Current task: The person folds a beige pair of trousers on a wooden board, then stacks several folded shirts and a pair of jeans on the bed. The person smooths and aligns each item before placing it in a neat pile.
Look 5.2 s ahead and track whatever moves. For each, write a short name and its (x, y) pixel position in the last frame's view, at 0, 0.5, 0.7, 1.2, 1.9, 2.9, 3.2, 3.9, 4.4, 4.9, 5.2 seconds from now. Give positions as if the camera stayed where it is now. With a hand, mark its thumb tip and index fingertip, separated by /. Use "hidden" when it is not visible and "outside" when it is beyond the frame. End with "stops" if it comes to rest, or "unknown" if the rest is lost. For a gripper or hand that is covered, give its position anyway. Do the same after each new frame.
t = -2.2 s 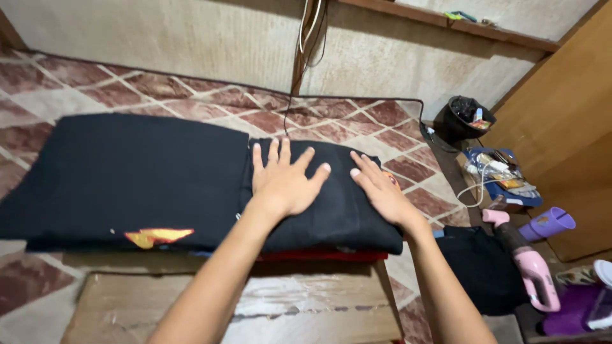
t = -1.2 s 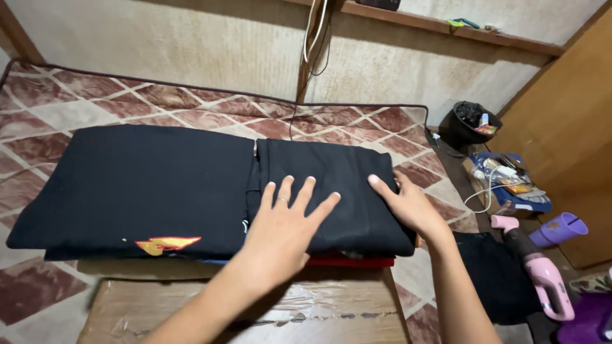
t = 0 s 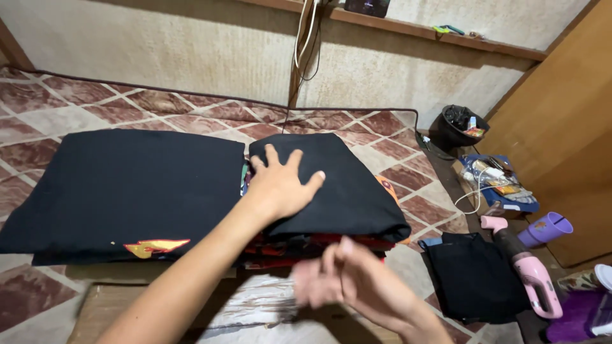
folded black garment: (323, 187) (311, 187) (317, 186) (331, 189) (326, 190) (302, 183) (281, 182) stops
folded black trousers with belt loops: (475, 277) (475, 277) (475, 277) (475, 277) (475, 277) (475, 277) (475, 277) (475, 277) (476, 269) (473, 272) (456, 262)
folded light blue jeans: (432, 242) (432, 242) (432, 242) (432, 242) (432, 242) (432, 242) (432, 242) (432, 242) (437, 234) (438, 234) (428, 224)
left hand: (320, 176)/(294, 151) (311, 173)/(287, 148) (303, 159)/(263, 140) (344, 140)/(335, 123) (361, 162)/(354, 137) (327, 169)/(315, 144) (324, 178)/(305, 153) (497, 269)/(486, 265) (472, 273)/(440, 267) (467, 273)/(452, 276) (449, 262)/(435, 259)
right hand: (349, 236)/(334, 258) (330, 171)/(352, 157) (338, 168)/(368, 163) (343, 201)/(337, 190) (328, 206)/(311, 208) (331, 175)/(336, 153) (359, 187)/(366, 164) (501, 272)/(517, 273) (488, 278)/(524, 308) (482, 282)/(516, 312) (465, 278)/(499, 302)

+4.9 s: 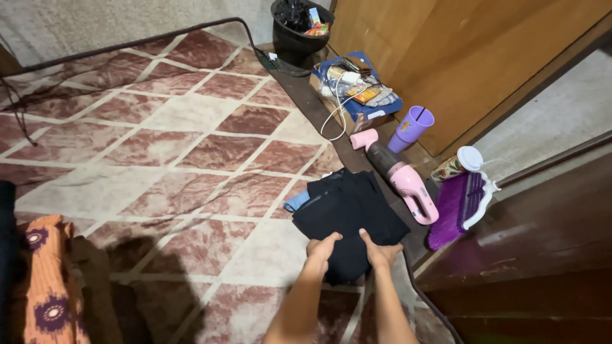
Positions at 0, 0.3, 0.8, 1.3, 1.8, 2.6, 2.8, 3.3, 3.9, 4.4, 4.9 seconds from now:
folded black trousers with belt loops: (349, 225) (326, 225) (279, 248) (271, 252) (287, 255) (307, 335) outside outside hidden outside outside
folded light blue jeans: (296, 202) (269, 206) (171, 283) hidden hidden hidden hidden hidden hidden hidden hidden
folded black garment with white patch: hidden hidden (235, 213) (238, 232) stops
left hand: (339, 235)/(329, 240) (311, 237)/(301, 235) (269, 267)/(234, 280) (273, 275)/(252, 289) (276, 277)/(256, 276) outside outside unknown
right hand: (361, 232)/(401, 245) (341, 238)/(381, 245) (307, 256)/(354, 234) (298, 252)/(316, 226) (321, 252)/(331, 241) (373, 293)/(331, 278) (366, 316)/(329, 288) outside unknown

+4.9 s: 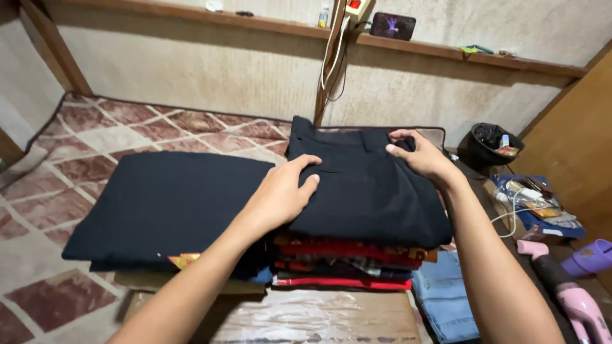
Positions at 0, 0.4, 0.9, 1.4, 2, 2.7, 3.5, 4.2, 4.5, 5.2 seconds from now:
folded black trousers with belt loops: (365, 186) (353, 191) (353, 191) (353, 202) (343, 197) stops
folded light blue jeans: (442, 298) (442, 298) (442, 298) (442, 298) (442, 298) (442, 298) (442, 298) (458, 280) (455, 279) (449, 285)
left hand: (316, 179)/(316, 161) (325, 170)/(307, 158) (358, 175)/(347, 154) (344, 173)/(314, 150) (362, 188)/(347, 160) (354, 190)/(343, 177) (444, 255)/(439, 234) (449, 296)/(413, 287) (439, 292)/(413, 287) (407, 274)/(398, 267)
right hand: (386, 154)/(392, 141) (382, 144)/(395, 119) (356, 162)/(357, 145) (367, 170)/(386, 169) (365, 176)/(368, 153) (402, 190)/(396, 174) (458, 227)/(445, 211) (456, 299)/(483, 290) (458, 296)/(481, 288) (472, 311)/(464, 310)

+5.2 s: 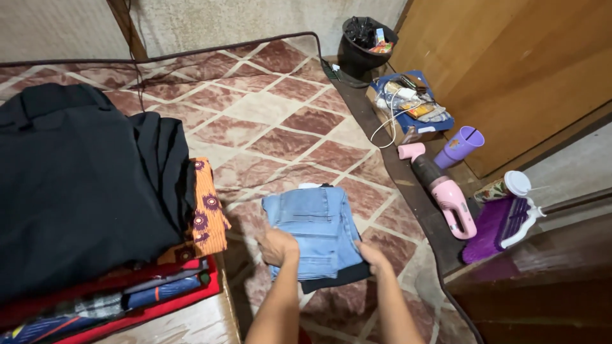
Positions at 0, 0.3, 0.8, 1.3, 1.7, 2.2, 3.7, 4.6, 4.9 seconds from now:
folded light blue jeans: (312, 233) (318, 238) (321, 235) (349, 241) (364, 257) outside outside hidden hidden
left hand: (277, 230)/(267, 224) (289, 228)/(281, 236) (307, 239)/(290, 247) (309, 208)/(283, 216) (312, 297)/(317, 242) outside outside outside outside
right hand: (352, 241)/(348, 241) (358, 231)/(355, 232) (332, 232)/(344, 225) (370, 237)/(366, 218) (424, 230)/(408, 187) (118, 183)/(131, 154) outside outside outside

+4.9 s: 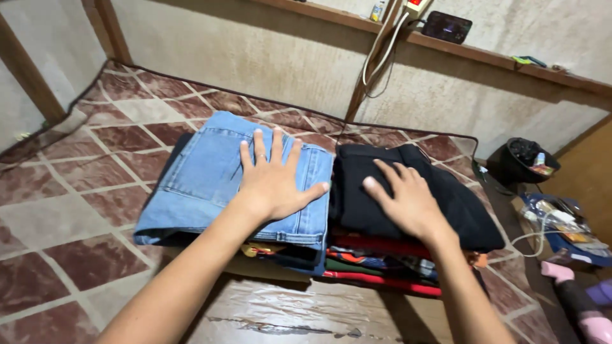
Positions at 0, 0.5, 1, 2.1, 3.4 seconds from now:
folded black trousers with belt loops: (411, 196) (411, 196) (417, 195) (430, 234) (422, 225)
left hand: (322, 187)/(289, 136) (381, 242)/(402, 184) (364, 211)/(397, 187) (371, 275)/(409, 249) (450, 206)/(430, 179)
right hand: (366, 187)/(379, 161) (446, 184)/(449, 172) (447, 202)/(443, 224) (471, 256)/(480, 243) (442, 204)/(445, 178)

